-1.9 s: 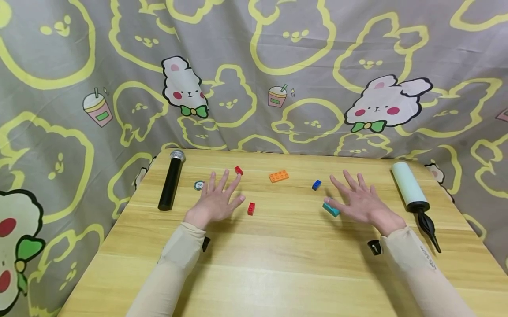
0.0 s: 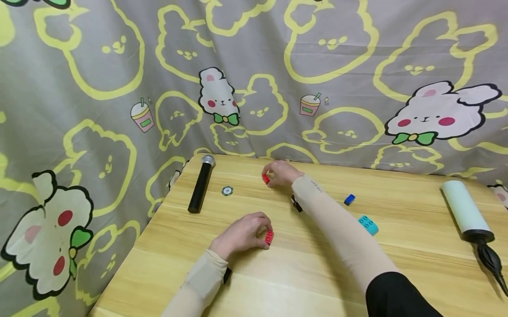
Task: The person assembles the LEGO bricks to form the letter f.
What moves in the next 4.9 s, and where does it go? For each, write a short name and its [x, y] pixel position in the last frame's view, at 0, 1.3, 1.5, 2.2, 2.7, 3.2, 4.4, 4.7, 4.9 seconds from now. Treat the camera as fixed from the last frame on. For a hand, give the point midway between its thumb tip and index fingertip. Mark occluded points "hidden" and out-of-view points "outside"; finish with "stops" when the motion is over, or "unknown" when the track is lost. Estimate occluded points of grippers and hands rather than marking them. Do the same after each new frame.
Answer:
red LEGO brick: [269, 238] [293, 244] [293, 243] hidden hidden hidden [288, 243] stops
red LEGO brick: [266, 178] [294, 237] [294, 236] [293, 234] [291, 234] [291, 236] stops
left hand: [270, 243] [295, 243] [293, 244] [294, 243] [293, 242] [293, 244] [288, 246] stops
right hand: [267, 181] [293, 242] [293, 241] [291, 242] [291, 242] [291, 242] [311, 188] stops

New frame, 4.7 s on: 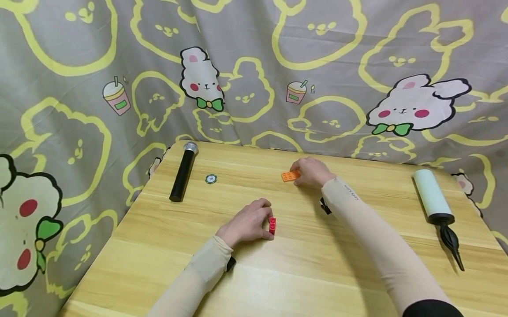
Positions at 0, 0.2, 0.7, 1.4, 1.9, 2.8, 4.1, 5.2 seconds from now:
flat orange LEGO plate: [291, 176] [292, 177] [295, 180] [281, 222] stops
right hand: [294, 177] [294, 178] [298, 183] [283, 226] [281, 227] [279, 226] [284, 218] [332, 191]

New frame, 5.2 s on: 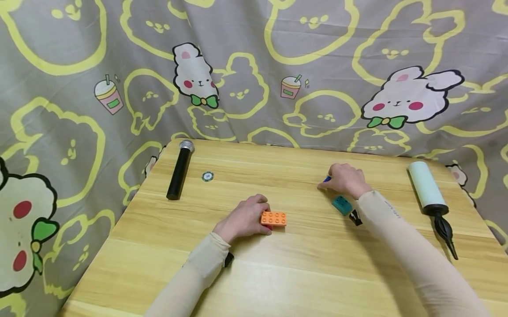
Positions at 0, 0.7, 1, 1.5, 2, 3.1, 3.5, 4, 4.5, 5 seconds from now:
small blue LEGO brick: [326, 180] [323, 179] [297, 191] [272, 213] stops
right hand: [327, 186] [322, 182] [297, 195] [271, 218] [270, 217] [271, 220] [270, 219] [298, 202] [350, 205] [346, 206]

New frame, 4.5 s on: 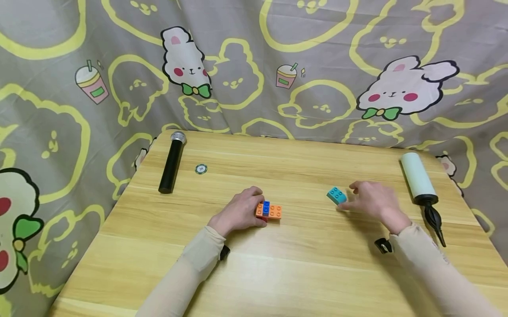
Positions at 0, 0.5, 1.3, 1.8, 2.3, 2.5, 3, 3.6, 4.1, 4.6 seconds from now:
red LEGO brick: [265, 221] [264, 221] [264, 222] hidden hidden hidden hidden [269, 223] [276, 228] [281, 218]
red LEGO brick: [265, 218] [264, 219] [264, 219] hidden hidden hidden hidden [269, 218] [275, 223] [281, 211]
flat orange LEGO plate: [270, 210] [270, 210] [269, 212] [266, 214] [265, 214] [266, 214] [266, 213] [271, 208] [274, 211] [282, 203]
small blue LEGO brick: [266, 209] [266, 209] [266, 209] [265, 214] hidden hidden hidden [267, 206] [273, 204] [281, 196]
teal curved LEGO brick: [337, 195] [337, 194] [288, 195] [272, 205] [271, 206] [272, 207] [273, 206] [270, 196] [273, 196] [282, 190]
left hand: [266, 216] [266, 216] [266, 216] [266, 218] [266, 217] [266, 217] [265, 216] [268, 213] [273, 215] [277, 204]
right hand: [345, 197] [341, 198] [291, 199] [273, 208] [272, 210] [273, 210] [273, 210] [272, 211] [273, 214] [278, 206]

